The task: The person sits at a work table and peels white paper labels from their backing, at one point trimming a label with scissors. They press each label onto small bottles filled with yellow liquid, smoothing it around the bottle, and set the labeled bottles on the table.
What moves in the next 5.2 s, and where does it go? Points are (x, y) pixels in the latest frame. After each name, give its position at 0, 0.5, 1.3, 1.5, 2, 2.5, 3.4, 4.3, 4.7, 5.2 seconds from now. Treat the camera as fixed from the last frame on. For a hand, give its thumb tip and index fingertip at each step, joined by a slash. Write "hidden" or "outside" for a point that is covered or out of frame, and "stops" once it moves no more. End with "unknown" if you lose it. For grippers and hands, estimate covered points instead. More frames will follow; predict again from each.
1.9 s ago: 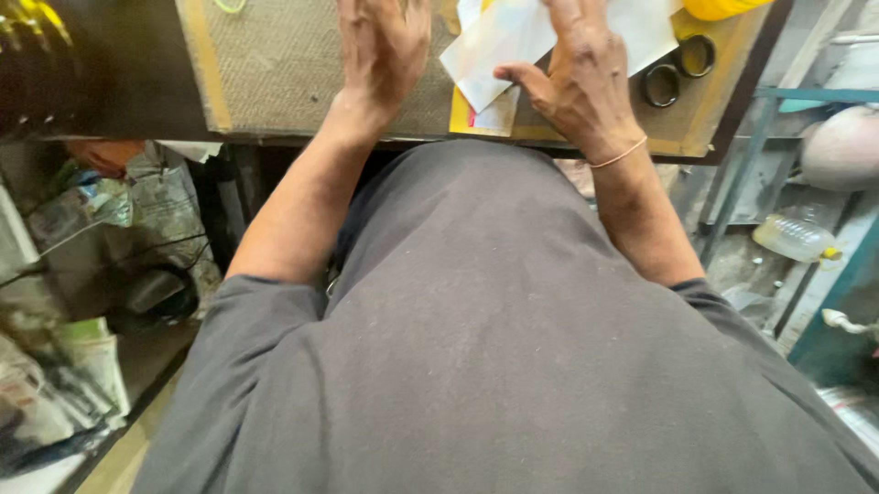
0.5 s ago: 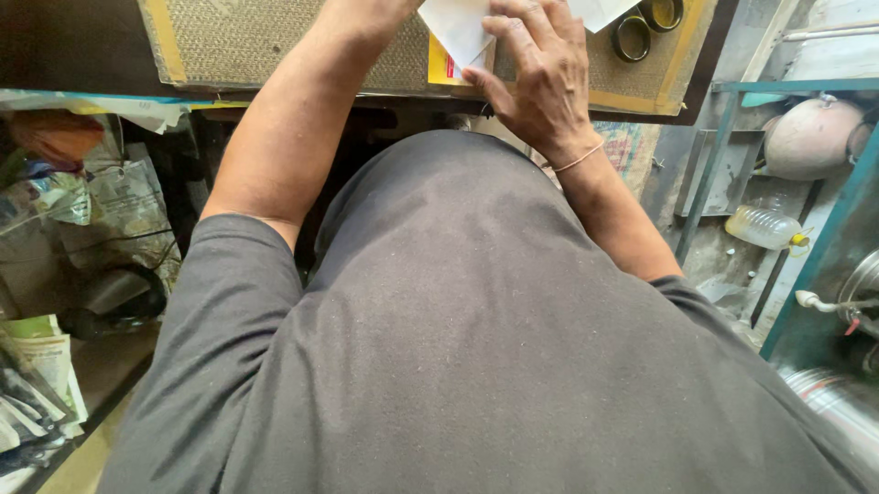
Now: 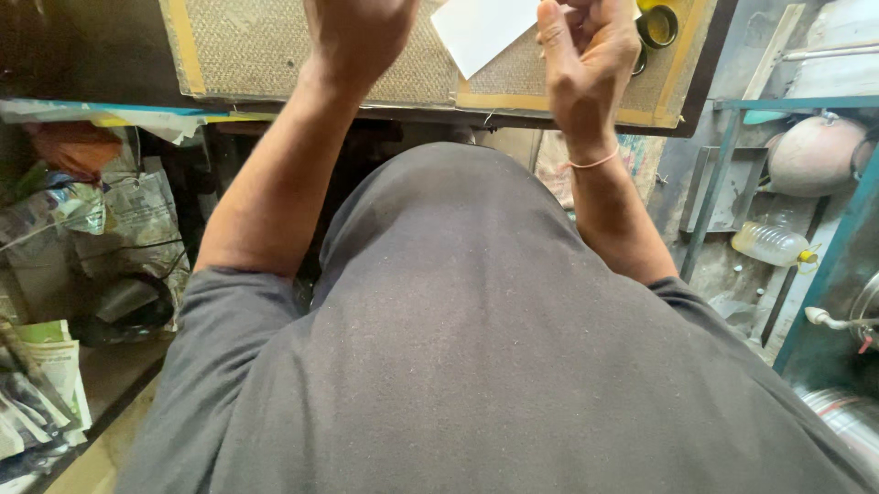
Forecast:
yellow printed adhesive label: (473, 59) (491, 37) (512, 58) (525, 76) (509, 37) outside (532, 35) (521, 42) (533, 56) hidden
white label backing paper: hidden (491, 37) (512, 58) (524, 72) (506, 27) outside (532, 34) (522, 41) (533, 54) hidden
right hand: (543, 3)/outside (607, 1)/outside (492, 126)/(547, 16) (479, 116)/outside (498, 96)/outside (515, 92)/outside (559, 52)/(562, 16) (551, 68)/(552, 50) (560, 62)/(564, 61) (552, 21)/(558, 29)

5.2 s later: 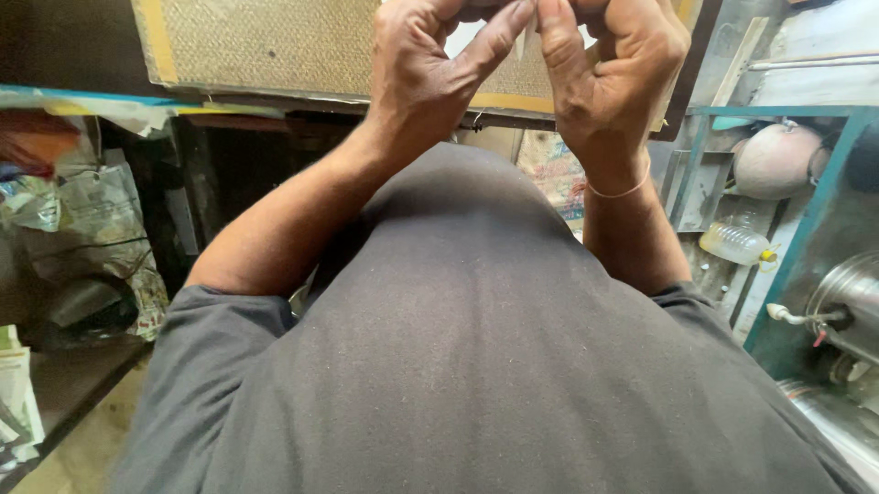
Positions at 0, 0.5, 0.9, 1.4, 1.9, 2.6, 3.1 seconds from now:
yellow printed adhesive label: hidden hidden hidden hidden hidden (425, 45) (358, 117)
white label backing paper: hidden hidden hidden hidden hidden (537, 10) (528, 41)
left hand: (523, 17)/outside (513, 20)/outside (503, 7)/outside (506, 7)/outside outside (346, 72)/(349, 76) (242, 160)/(303, 51)
right hand: outside/(557, 9) outside (525, 0)/outside (511, 13)/outside outside outside (533, 44)/(585, 28)

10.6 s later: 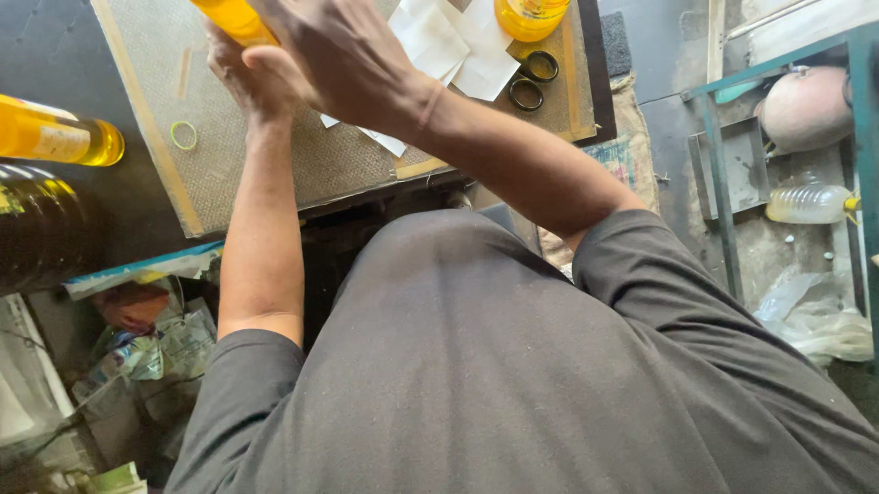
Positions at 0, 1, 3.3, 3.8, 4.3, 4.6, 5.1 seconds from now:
white-capped bottle of yellow liquid: (238, 18) (250, 53) stops
white-capped labeled bottle of yellow liquid: (55, 134) hidden (170, 166) (168, 176) stops
left hand: outside (172, 107)/(79, 129) (216, 179)/(111, 163) outside (131, 237)/(54, 263) (297, 163)/(203, 139) (291, 160)/(272, 140)
right hand: (266, 68)/outside (334, 105)/(330, 29) unknown

